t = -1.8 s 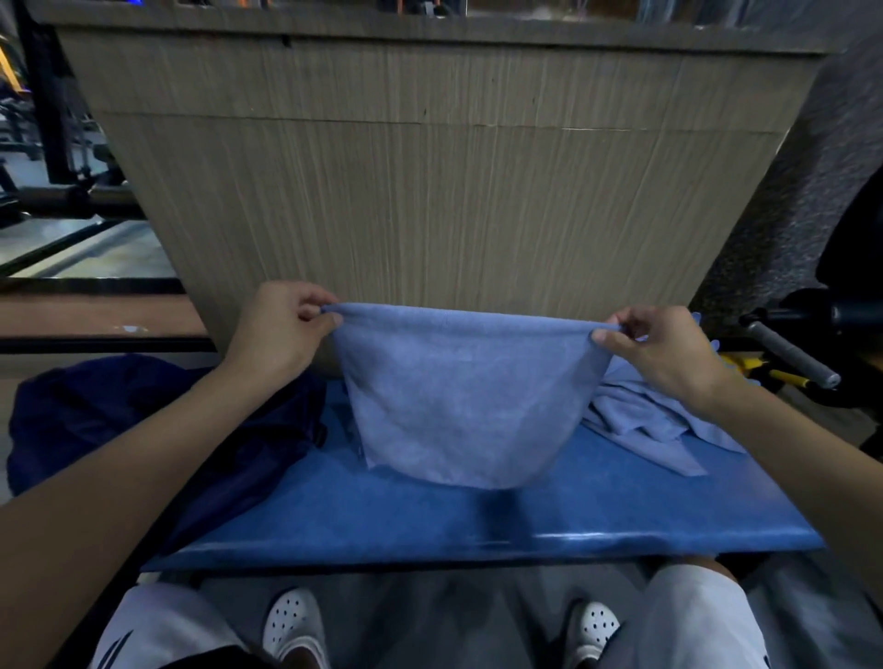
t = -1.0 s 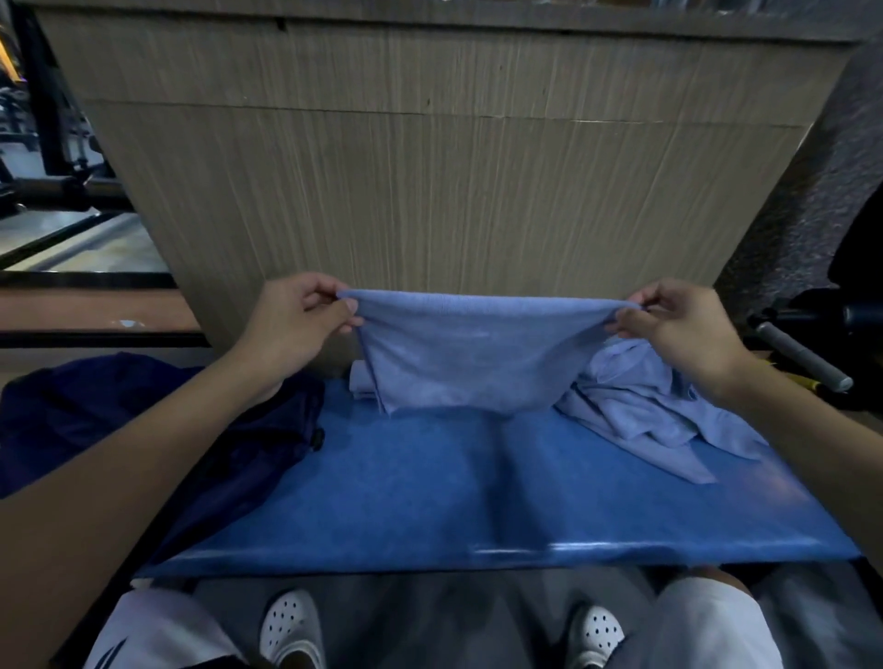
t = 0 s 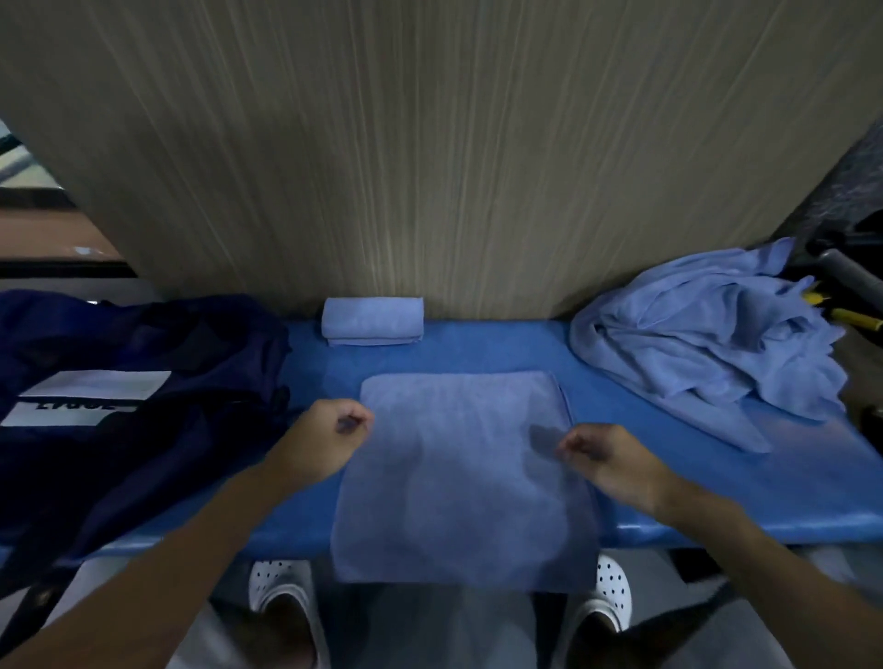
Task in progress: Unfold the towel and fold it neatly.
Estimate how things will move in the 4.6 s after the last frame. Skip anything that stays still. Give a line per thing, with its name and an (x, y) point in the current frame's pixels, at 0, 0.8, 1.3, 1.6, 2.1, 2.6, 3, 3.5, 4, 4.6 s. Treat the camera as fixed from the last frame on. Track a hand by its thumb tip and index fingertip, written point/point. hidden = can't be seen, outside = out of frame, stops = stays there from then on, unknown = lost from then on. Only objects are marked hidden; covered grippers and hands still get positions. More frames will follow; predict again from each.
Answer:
blue microfiber towel: (465, 480) (467, 470) (467, 476) (467, 478) (469, 473) (484, 458) (520, 399) (508, 369) (493, 339) (513, 347)
left hand: (366, 431)/(375, 433) (380, 380)/(374, 380) (379, 397)/(375, 395) (384, 400)/(380, 398) (384, 393)/(386, 394) (368, 352)/(369, 345) (340, 271)/(358, 270) (312, 221)/(324, 201) (268, 161)/(284, 160) (273, 125)/(287, 123)
right hand: (570, 458)/(560, 463) (550, 376)/(552, 382) (546, 394)/(553, 398) (547, 395)/(552, 399) (559, 384)/(560, 384) (633, 359)/(638, 359) (737, 311)/(751, 317) (765, 256)/(777, 256) (771, 204)/(778, 220) (819, 176)/(820, 171)

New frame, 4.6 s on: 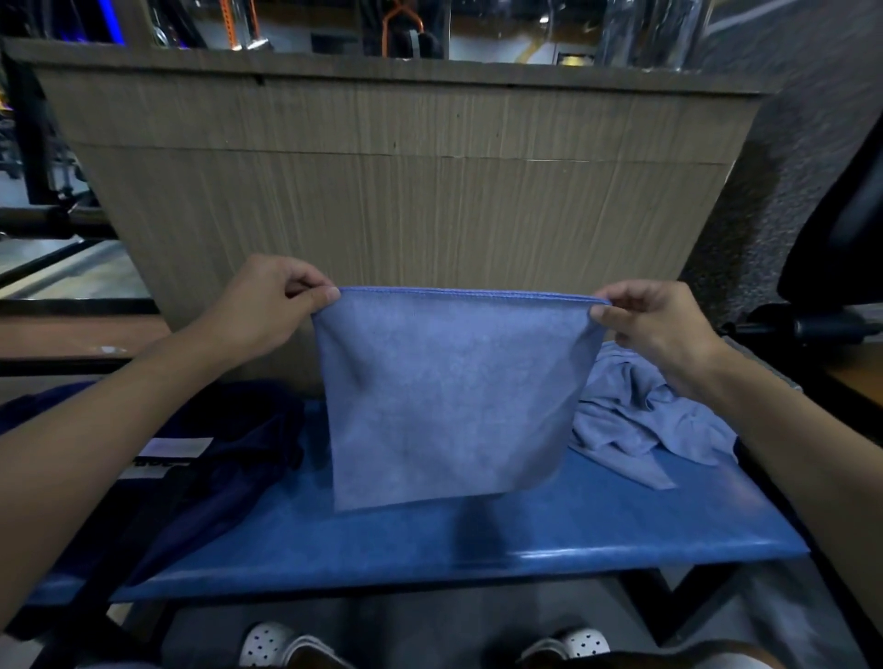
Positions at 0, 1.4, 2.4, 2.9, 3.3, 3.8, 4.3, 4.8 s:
blue microfiber towel: (450, 393) (457, 351) (459, 494) stops
left hand: (333, 290)/(340, 290) (349, 299)/(357, 303) (370, 447)/(373, 457) (374, 453)/(361, 472) (374, 453)/(363, 471) (422, 503)/(422, 466) (440, 508)/(439, 473) (430, 500)/(430, 474)
right hand: (590, 307)/(587, 306) (577, 309)/(576, 313) (547, 457)/(544, 465) (531, 457)/(536, 470) (530, 455)/(537, 467) (482, 496)/(484, 478) (465, 500)/(465, 476) (486, 490)/(485, 467)

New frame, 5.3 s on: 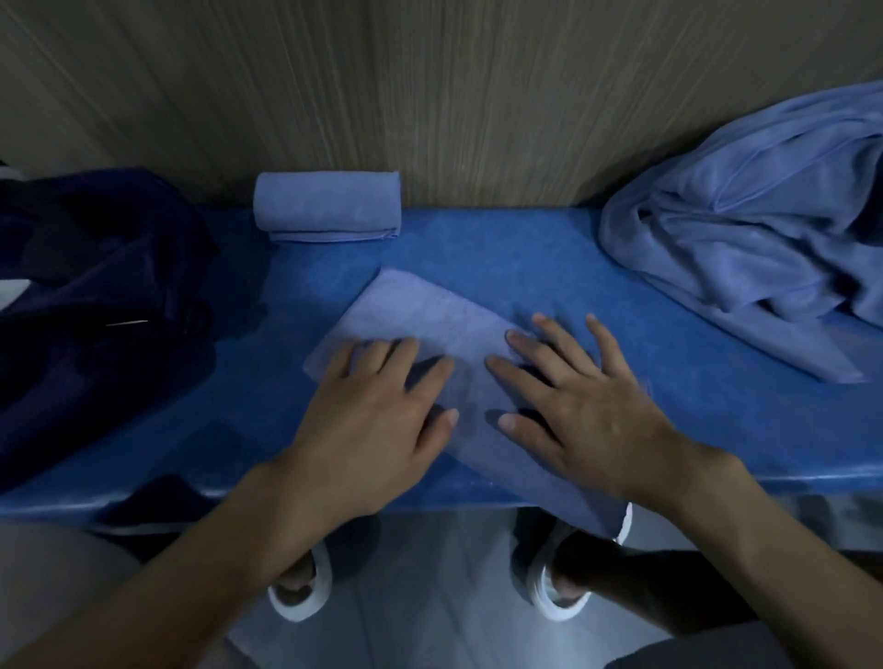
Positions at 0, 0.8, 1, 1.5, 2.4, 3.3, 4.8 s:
blue microfiber towel: (472, 393) (460, 409) (460, 410) (461, 400) (466, 412) (465, 408) (459, 381)
left hand: (440, 407)/(428, 363) (398, 296)/(375, 284) (415, 299)/(387, 297) (401, 286)/(397, 272) (394, 332)/(397, 314) (412, 330)/(411, 339) (422, 335)/(408, 335)
right hand: (504, 413)/(506, 368) (508, 286)/(527, 285) (502, 298)/(529, 302) (518, 295)/(529, 296) (522, 329)/(507, 314) (512, 331)/(517, 334) (513, 326)/(527, 336)

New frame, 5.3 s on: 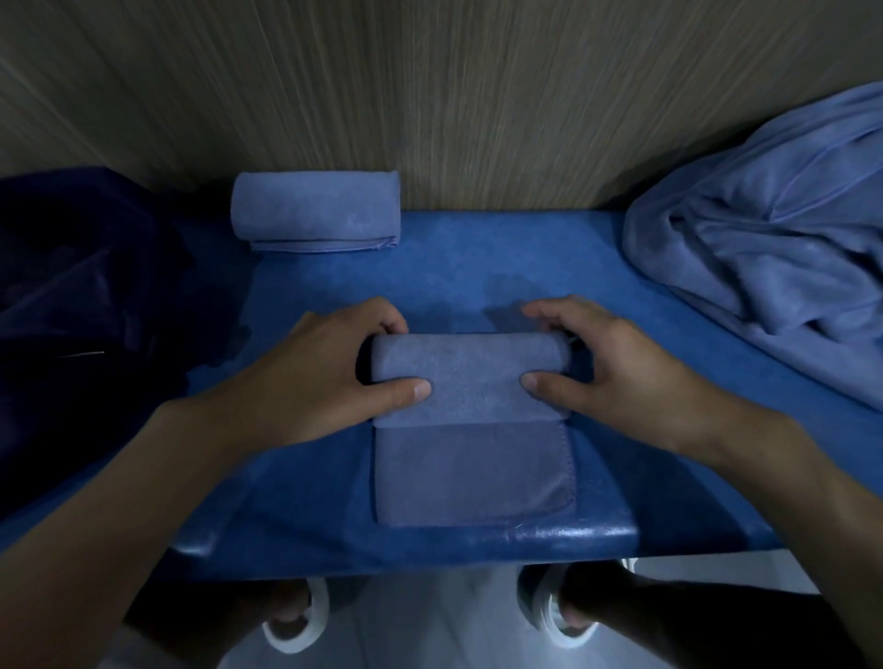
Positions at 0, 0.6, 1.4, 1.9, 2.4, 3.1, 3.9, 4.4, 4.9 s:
blue microfiber towel: (472, 425) (470, 379) (453, 351) (480, 246) (472, 217) stops
blue microfiber towel: hidden hidden hidden hidden hidden outside outside outside (485, 475)
left hand: (427, 387)/(412, 348) (406, 396)/(404, 363) (392, 317)/(402, 283) (355, 270)/(366, 215) (378, 257)/(387, 185) (717, 166)/(699, 147) outside outside (301, 383)/(269, 438)
right hand: (523, 380)/(518, 309) (505, 431)/(518, 372) (475, 390)/(470, 317) (497, 261)/(494, 203) (480, 243)/(471, 190) outside outside unknown

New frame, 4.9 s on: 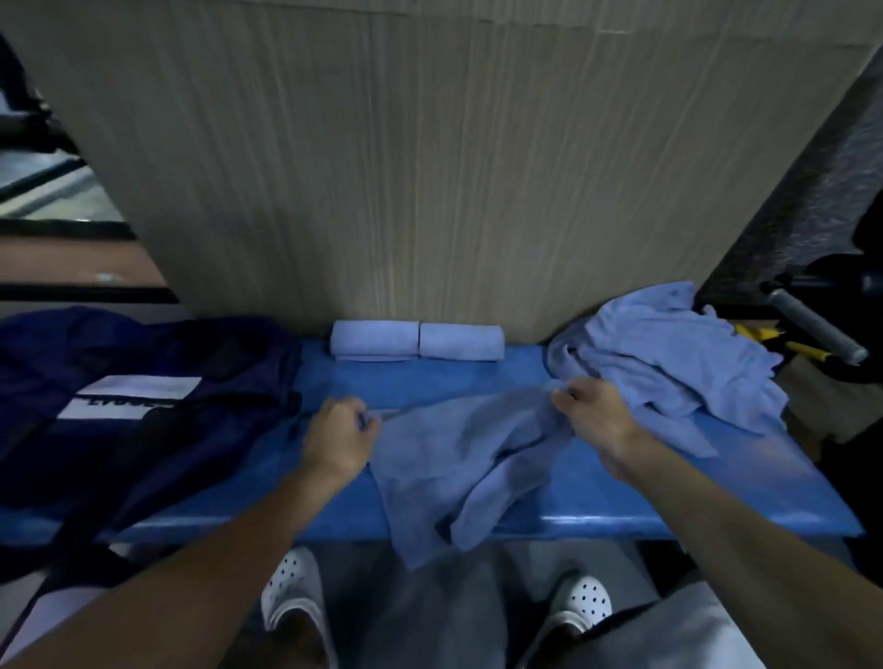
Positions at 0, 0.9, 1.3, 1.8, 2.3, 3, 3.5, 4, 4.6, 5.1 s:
blue microfiber towel: (462, 462) (459, 362) (451, 350) (451, 375) (465, 364) (473, 298) (453, 444) (456, 474) (456, 474) (456, 461)
left hand: (374, 416)/(359, 439) (344, 221)/(331, 262) (308, 193)/(304, 252) (318, 272)/(312, 229) (311, 260)/(308, 272) (317, 230)/(323, 227) (344, 447)/(337, 471) (371, 461)/(379, 460) (383, 391)/(371, 388) (376, 379)/(371, 385)
right hand: (555, 390)/(565, 407) (618, 310)/(606, 291) (620, 285)/(619, 284) (621, 290)/(624, 292) (638, 291)/(649, 309) (640, 269)/(645, 275) (588, 477)/(591, 483) (547, 470)/(539, 473) (523, 395)/(531, 377) (528, 381)/(528, 380)

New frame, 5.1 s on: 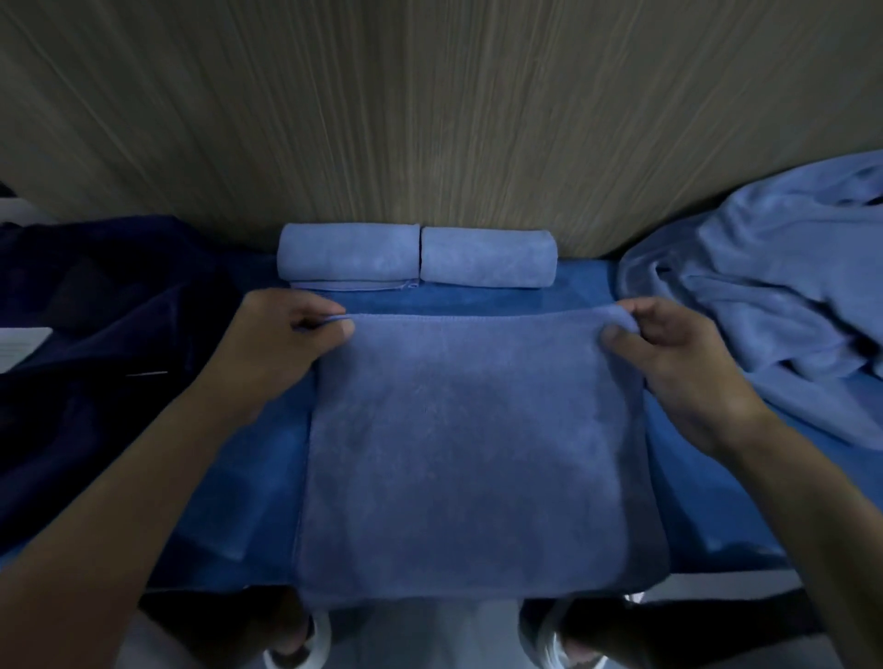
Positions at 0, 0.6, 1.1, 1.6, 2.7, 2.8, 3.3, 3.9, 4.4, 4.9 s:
blue microfiber towel: (479, 452) (478, 475) (479, 473) (486, 476) hidden hidden hidden hidden hidden (506, 553)
left hand: (350, 325)/(341, 336) (352, 377)/(346, 373) (346, 379)/(345, 379) (321, 342)/(325, 347) unknown
right hand: (602, 330)/(599, 326) (599, 378)/(633, 394) (591, 372)/(605, 373) (658, 371)/(679, 377) unknown

